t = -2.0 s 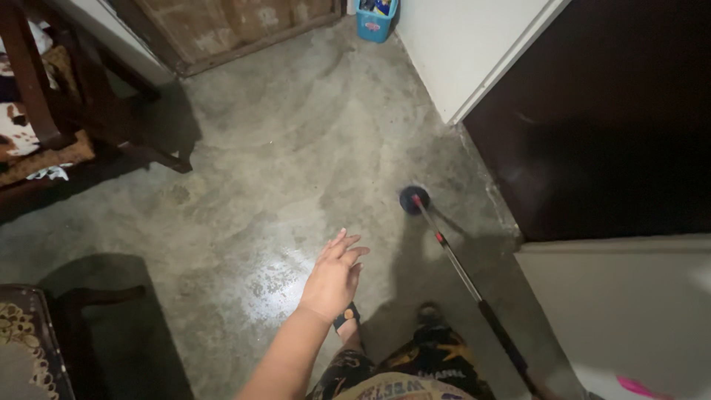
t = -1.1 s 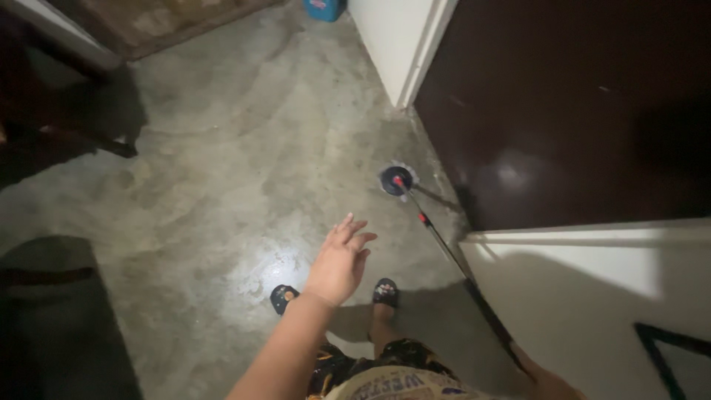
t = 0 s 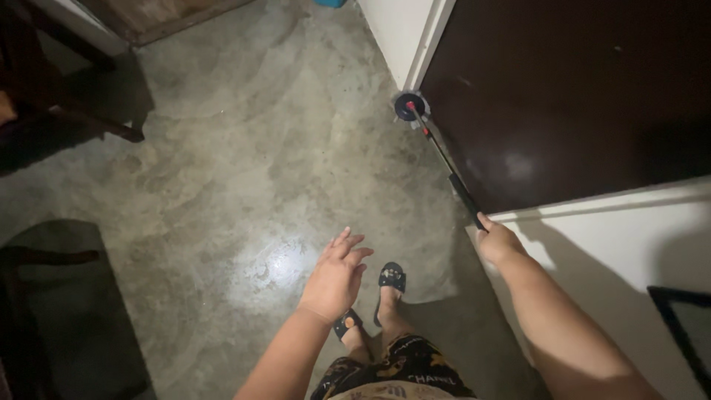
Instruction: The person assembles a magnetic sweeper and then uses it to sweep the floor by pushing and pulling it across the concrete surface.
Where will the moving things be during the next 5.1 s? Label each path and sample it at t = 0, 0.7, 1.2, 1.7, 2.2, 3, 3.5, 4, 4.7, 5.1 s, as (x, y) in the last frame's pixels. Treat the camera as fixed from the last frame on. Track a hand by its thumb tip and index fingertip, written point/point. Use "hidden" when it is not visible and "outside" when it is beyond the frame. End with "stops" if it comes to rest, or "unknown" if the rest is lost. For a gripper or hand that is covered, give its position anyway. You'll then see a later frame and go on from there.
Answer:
long-handled magnetic sweeper with round black head: (447, 162) (434, 210) (444, 286) (398, 235) (367, 254) (267, 282) (267, 304) (171, 292) (240, 274) (149, 304)
left hand: (359, 268)/(368, 252) (355, 295)/(364, 277) (375, 324)/(380, 304) (381, 345)/(382, 324) (360, 360)/(354, 340) (276, 394)/(266, 380) outside outside outside outside
right hand: (480, 231)/(477, 212) (482, 288)/(471, 251) (534, 370)/(504, 330) (471, 282)/(439, 255) (459, 278)/(425, 261) (350, 291)/(335, 271) (351, 314)/(336, 292) (235, 274)/(223, 263) (317, 239)/(294, 233) (220, 269)/(204, 266)

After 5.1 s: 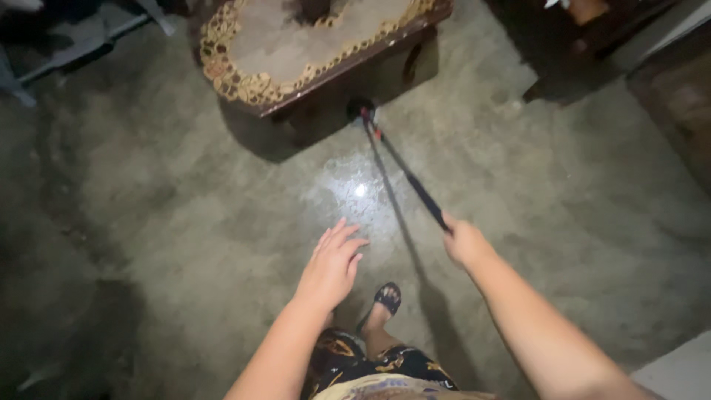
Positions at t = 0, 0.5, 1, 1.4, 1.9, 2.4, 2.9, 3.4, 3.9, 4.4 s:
long-handled magnetic sweeper with round black head: (405, 172) (415, 226) (351, 164) (355, 234) (359, 240) (369, 260) (331, 331) (400, 270) (326, 352) (373, 336)
left hand: (359, 257)/(366, 243) (346, 235)/(352, 221) (275, 219)/(284, 207) (274, 204)/(283, 193) (275, 254)/(287, 245) (290, 270)/(303, 263) (267, 246)/(282, 243) (252, 249)/(267, 249) (260, 254)/(275, 254) (264, 269)/(281, 272)
right hand: (450, 238)/(446, 218) (484, 313)/(474, 285) (392, 242)/(391, 215) (382, 334)/(388, 302) (382, 337)/(388, 314) (355, 364)/(366, 340) outside (349, 336)/(370, 325) outside outside

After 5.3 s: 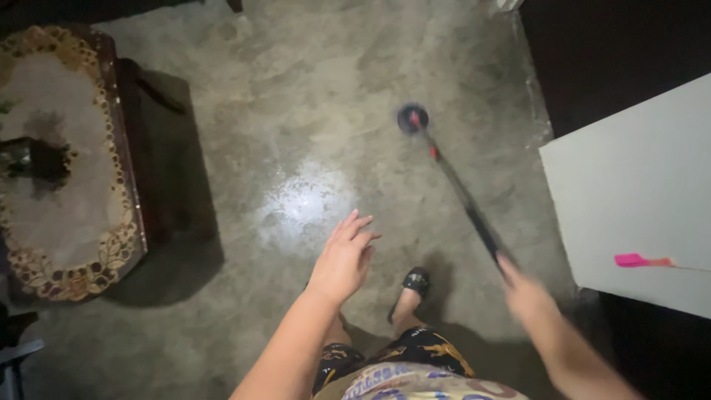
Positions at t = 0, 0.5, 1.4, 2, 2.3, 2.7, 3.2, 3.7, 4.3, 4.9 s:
long-handled magnetic sweeper with round black head: (459, 189) (483, 183) (524, 179) (569, 244) (563, 192) (537, 223) (461, 172) (467, 241) (391, 246) (293, 231)
left hand: (368, 251)/(377, 235) (419, 235)/(428, 220) (435, 228)/(445, 215) (523, 243)/(532, 229) (527, 243)/(536, 228) (515, 252)/(520, 234) (485, 266)/(488, 249) (434, 280)/(433, 263) (363, 326)/(359, 312) (334, 348)/(327, 335)
right hand: (510, 285)/(503, 260) (521, 265)/(520, 245) (550, 256)/(551, 236) (620, 359)/(622, 326) (612, 281)/(607, 248) (619, 318)/(591, 274) (527, 223)/(516, 196) (581, 290)/(551, 262) (494, 271)/(463, 247) (371, 231)/(346, 219)

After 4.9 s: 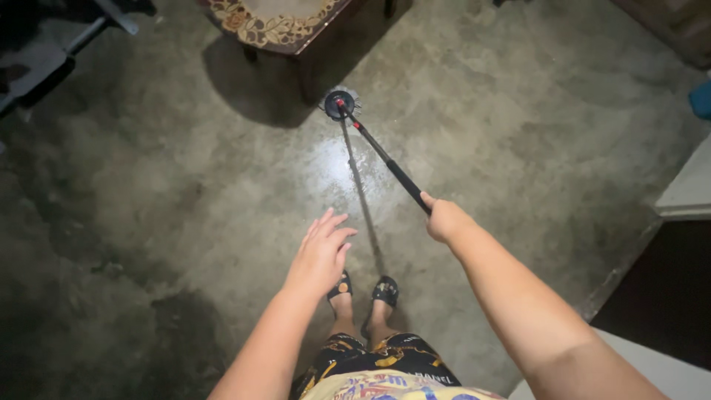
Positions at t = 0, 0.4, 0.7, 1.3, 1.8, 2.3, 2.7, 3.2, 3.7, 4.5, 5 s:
long-handled magnetic sweeper with round black head: (386, 157) (401, 228) (359, 166) (353, 194) (285, 134) (251, 127) (223, 74) (178, 59) (161, 30) outside outside
left hand: (346, 246)/(353, 233) (340, 259)/(344, 245) (340, 261)/(343, 247) (295, 243)/(297, 229) (192, 226)/(196, 211) (171, 179)/(176, 165) (119, 118)/(122, 104) (29, 72)/(36, 57) outside outside outside
right hand: (432, 218)/(423, 192) (472, 297)/(458, 266) (412, 215)/(402, 191) (426, 254)/(414, 231) (337, 187)/(331, 167) (303, 181)/(296, 157) (269, 119)/(265, 97) (193, 102)/(213, 95) (153, 65)/(180, 61) (219, 9)/(221, 12) outside

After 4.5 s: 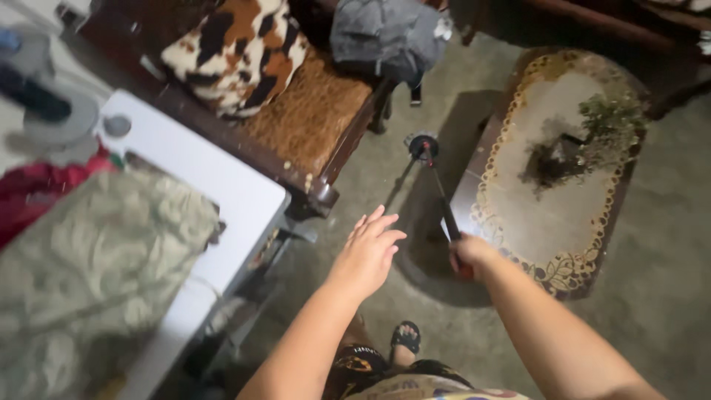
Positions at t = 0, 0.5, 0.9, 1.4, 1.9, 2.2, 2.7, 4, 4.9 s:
long-handled magnetic sweeper with round black head: (442, 200) (440, 185) (452, 115) (455, 64) (452, 95) (451, 73) (445, 118) (432, 166) (431, 255)
left hand: (393, 249)/(401, 237) (398, 176)/(408, 167) (418, 129)/(427, 123) (425, 107)/(432, 102) (420, 96)/(429, 90) (416, 101)/(424, 92) (403, 123)/(411, 116) (394, 197)/(404, 189) (388, 252)/(396, 242)
right hand: (451, 244)/(449, 243) (453, 254)/(463, 236) (478, 174)/(474, 158) (472, 113)/(475, 101) (475, 152)/(476, 138) (468, 124)/(471, 109) (469, 191)/(469, 174) (456, 234)/(452, 217) (473, 351)/(468, 317)

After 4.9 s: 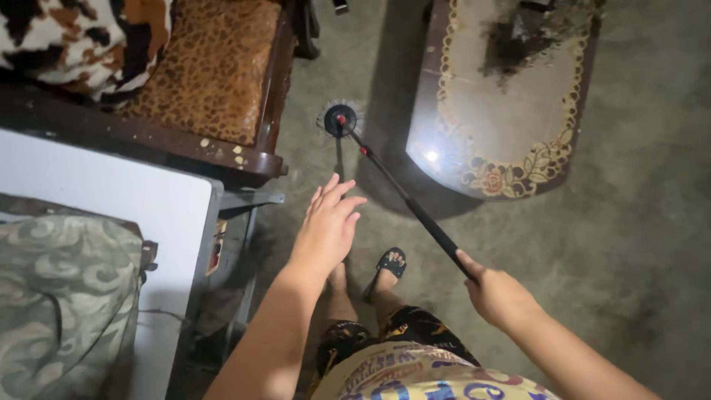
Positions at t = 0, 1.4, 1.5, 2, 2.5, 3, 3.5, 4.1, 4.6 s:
long-handled magnetic sweeper with round black head: (404, 196) (357, 168) (377, 194) (324, 158) (349, 180) (409, 236) (359, 202) (386, 196) (396, 302)
left hand: (356, 215)/(362, 201) (334, 227)/(340, 213) (336, 227)/(341, 213) (344, 235)/(350, 222) (342, 241)/(347, 228) (349, 255)/(355, 242) (321, 293)/(328, 282) (307, 316)/(315, 306) (344, 352)/(351, 341)
right hand: (469, 281)/(457, 247) (448, 244)/(429, 214) (467, 271)/(448, 240) (398, 210)/(380, 188) (446, 240)/(424, 217) (500, 332)/(487, 300) (415, 289)/(406, 265) (417, 277)/(423, 247) outside/(444, 384)

